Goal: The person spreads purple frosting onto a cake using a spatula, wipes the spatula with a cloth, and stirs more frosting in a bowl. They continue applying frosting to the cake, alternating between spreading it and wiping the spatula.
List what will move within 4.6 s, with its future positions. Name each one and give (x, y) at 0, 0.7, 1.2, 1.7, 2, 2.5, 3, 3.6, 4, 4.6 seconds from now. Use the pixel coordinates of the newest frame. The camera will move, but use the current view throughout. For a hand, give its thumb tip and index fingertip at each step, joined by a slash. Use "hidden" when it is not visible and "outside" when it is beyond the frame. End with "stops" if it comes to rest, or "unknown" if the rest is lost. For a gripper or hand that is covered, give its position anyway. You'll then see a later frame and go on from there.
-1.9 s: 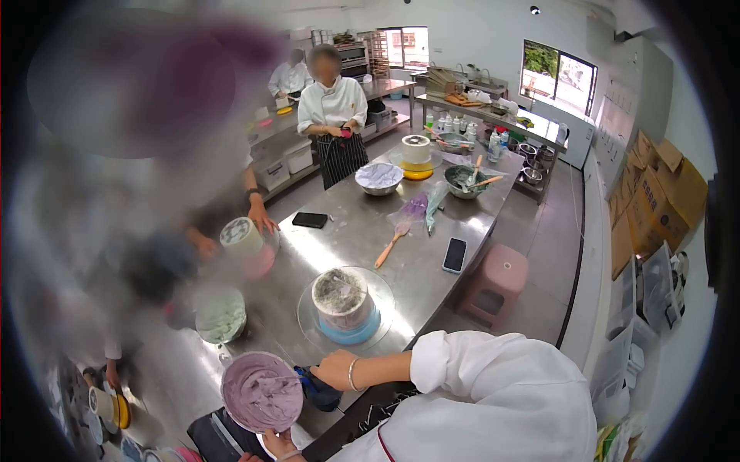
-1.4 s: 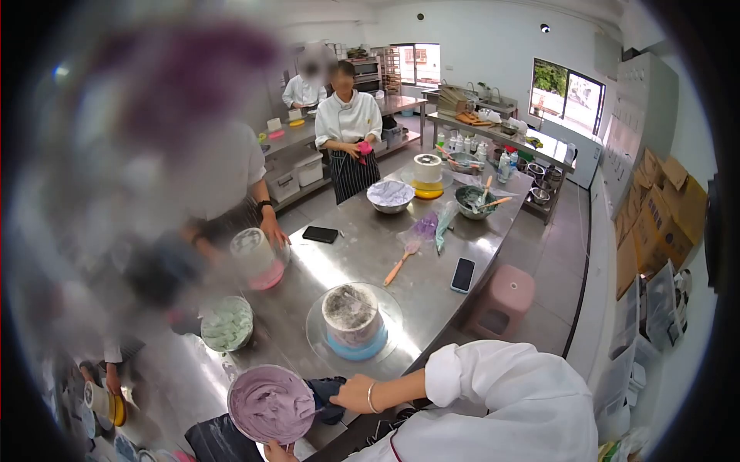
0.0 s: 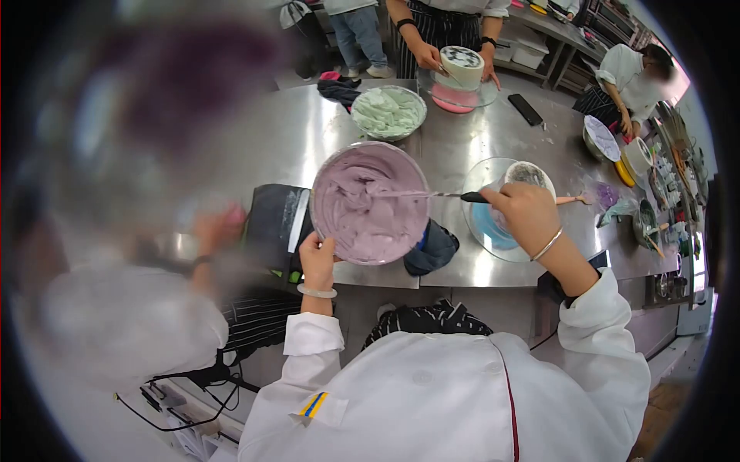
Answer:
metal bowl of purple frosting: (370, 203) (375, 213) (373, 219) (356, 209) (355, 201) (365, 202) (365, 208) (357, 208) (355, 212) (363, 214)
black-handled icing spatula: (428, 194) (416, 170) (412, 181) (418, 207) (414, 233) (416, 232) (417, 220) (421, 240) (425, 219) (414, 232)
left hand: (331, 239)/(334, 232) (330, 243)/(334, 236) (333, 249)/(336, 242) (331, 250)/(331, 244) (335, 244)/(334, 239) (343, 241)/(342, 235) (342, 245)/(342, 239) (334, 250)/(333, 242) (336, 253)/(334, 245) (342, 250)/(341, 244)
right hand: (503, 205)/(491, 196) (491, 186)/(472, 173) (481, 182)/(463, 174) (475, 220)/(471, 212) (451, 259)/(452, 249) (460, 255)/(458, 242) (462, 247)/(463, 237) (466, 255)/(458, 251) (490, 252)/(483, 235) (472, 254)/(465, 239)

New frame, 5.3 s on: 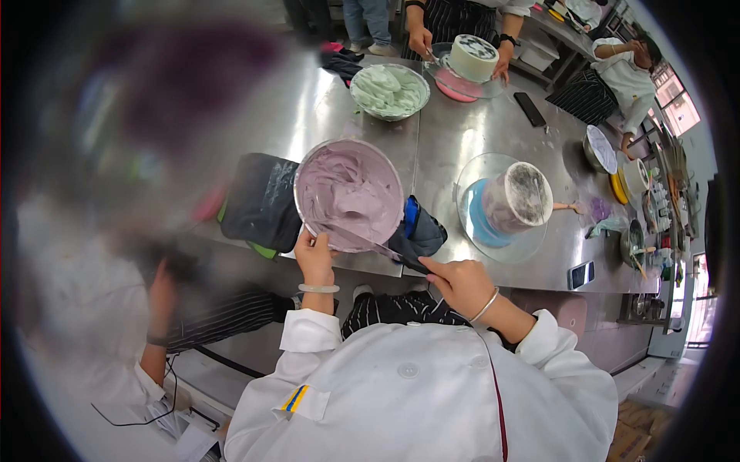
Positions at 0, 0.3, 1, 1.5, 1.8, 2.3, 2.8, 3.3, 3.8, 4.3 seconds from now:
metal bowl of purple frosting: (348, 195) (340, 189) (322, 194) (327, 199) (331, 196) (342, 199) (347, 183) (345, 176) (355, 191) (359, 198)
black-handled icing spatula: (379, 248) (379, 238) (375, 236) (384, 192) (387, 178) (418, 167) (409, 208) (388, 234) (396, 226) (410, 231)
left hand: (324, 233)/(323, 223) (310, 227)/(310, 211) (298, 232)/(301, 234) (293, 234)/(296, 223) (295, 230)/(298, 218) (298, 222)/(304, 211) (306, 222)/(310, 211) (308, 221)/(310, 210) (315, 230)/(318, 222) (321, 234)/(321, 224)
right hand: (436, 275)/(429, 260) (457, 273)/(438, 253) (451, 255)/(434, 243) (460, 206)/(444, 193) (468, 192)/(456, 180) (479, 171)/(472, 164) (442, 245)/(442, 229) (436, 267)/(438, 248) (441, 271)/(444, 258) (452, 274)/(449, 257)

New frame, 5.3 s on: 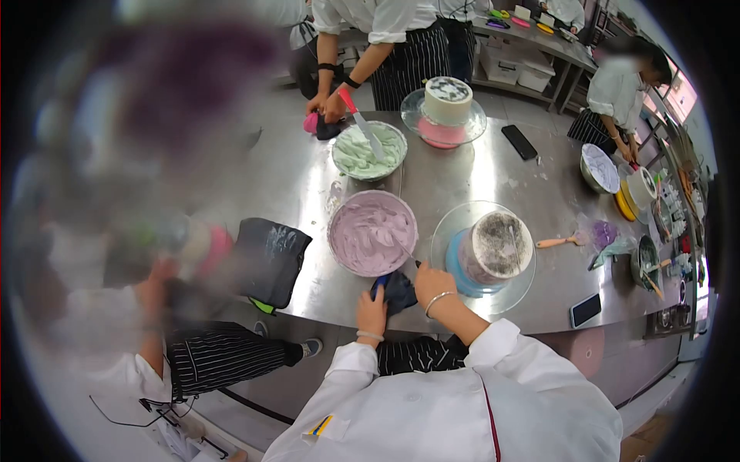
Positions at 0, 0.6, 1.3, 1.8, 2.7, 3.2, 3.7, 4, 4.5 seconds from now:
metal bowl of purple frosting: (372, 232) (372, 232) (372, 232) (372, 232) (372, 232) (371, 233) (371, 242) (370, 246) (369, 250)
black-handled icing spatula: (407, 253) (406, 256) (405, 254) (407, 254) (404, 252) (405, 253) (402, 259) (404, 266) (406, 275)
blue and dark gray cloth: (395, 292) (396, 298) (375, 311) (386, 304) (372, 300) (366, 293) (374, 288) (383, 290) (388, 292)
left hand: (384, 304)/(377, 287) (386, 319)/(383, 298) (353, 312)/(354, 313) (352, 321)/(350, 319) (354, 301)/(342, 288) (424, 296)/(426, 275) (346, 294)/(338, 276) (326, 280)/(324, 270) (324, 278)/(326, 274)
right hand: (422, 279)/(428, 271) (420, 284)/(424, 277) (426, 280)/(429, 275) (429, 276)/(431, 272) (428, 277)/(429, 269) (422, 279)/(426, 270) (425, 279)/(427, 276) (426, 290)/(426, 282) (422, 296)/(424, 292)

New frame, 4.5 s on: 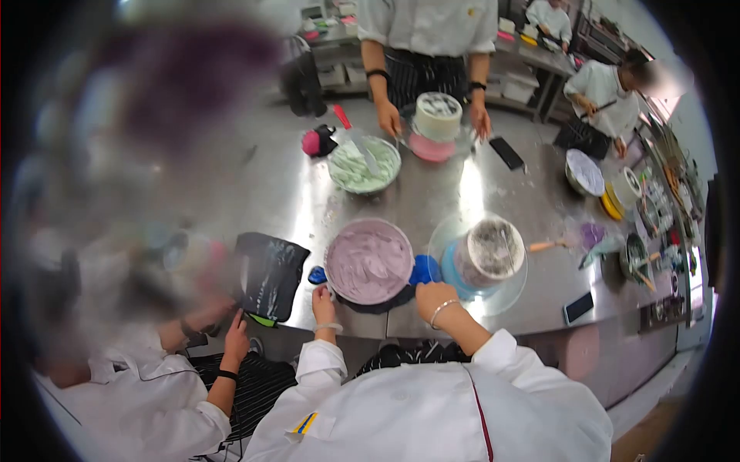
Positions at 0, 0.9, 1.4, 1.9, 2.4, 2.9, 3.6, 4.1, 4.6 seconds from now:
black-handled icing spatula: (407, 281) (400, 296) (400, 296) (400, 296) (400, 296) (400, 296) (414, 293) (403, 288) (409, 298)
right hand: (423, 300)/(425, 296) (434, 301)/(431, 292) (426, 318)/(420, 304) (416, 301)/(413, 290) (413, 310)/(411, 305) (419, 305)/(420, 296) (434, 320)/(432, 312) (429, 303)/(427, 293) (435, 317)/(428, 303)

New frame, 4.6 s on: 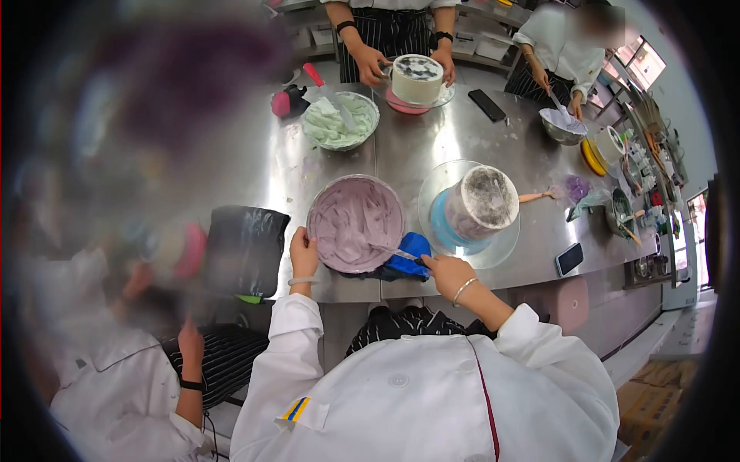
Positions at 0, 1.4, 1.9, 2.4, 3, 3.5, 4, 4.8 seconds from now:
black-handled icing spatula: (405, 255) (397, 272) (393, 274) (396, 274) (395, 277) (390, 275) (389, 276) (393, 268)
left hand: (315, 238)/(308, 238) (321, 246)/(319, 245) (322, 251)/(317, 246) (329, 257)/(325, 257) (333, 262)/(329, 260) (335, 264)/(334, 264) stops
right hand: (434, 273)/(425, 259) (427, 286)/(416, 275) (416, 285)/(412, 292) (413, 287)/(409, 283) (411, 288)/(408, 287) (404, 284)/(403, 286) (404, 286)/(405, 289) (409, 279)/(405, 278)

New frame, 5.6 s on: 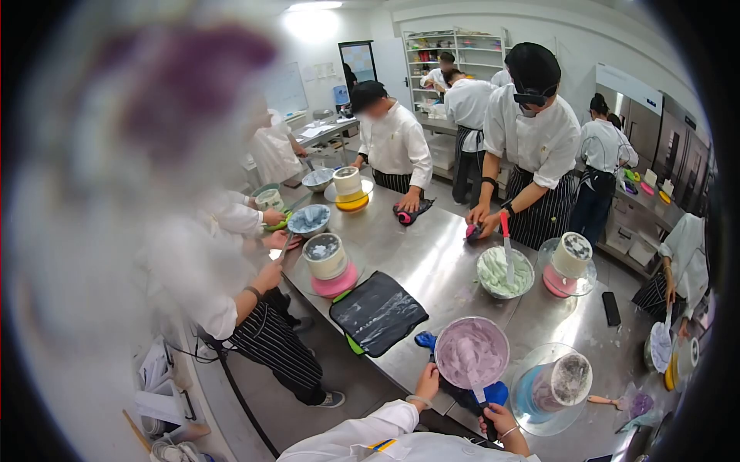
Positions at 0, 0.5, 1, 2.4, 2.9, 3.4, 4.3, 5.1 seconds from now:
metal bowl of purple frosting: (472, 352) (474, 353) (476, 355) (472, 353) (472, 353) (472, 353) (479, 353) (491, 357)
left hand: (439, 372)/(439, 369) (442, 378)/(443, 369) (436, 378)/(440, 369) outside (424, 380)/(433, 368) (439, 372)/(436, 369) (444, 373)/(445, 373) (445, 377)/(444, 374)
right hand: (485, 410)/(482, 408) (485, 411)/(481, 409) (484, 411)/(478, 409) (486, 407)/(483, 406) (491, 412)/(492, 405) (509, 399)/(503, 391) (498, 413)/(497, 401) (481, 416)/(480, 404)

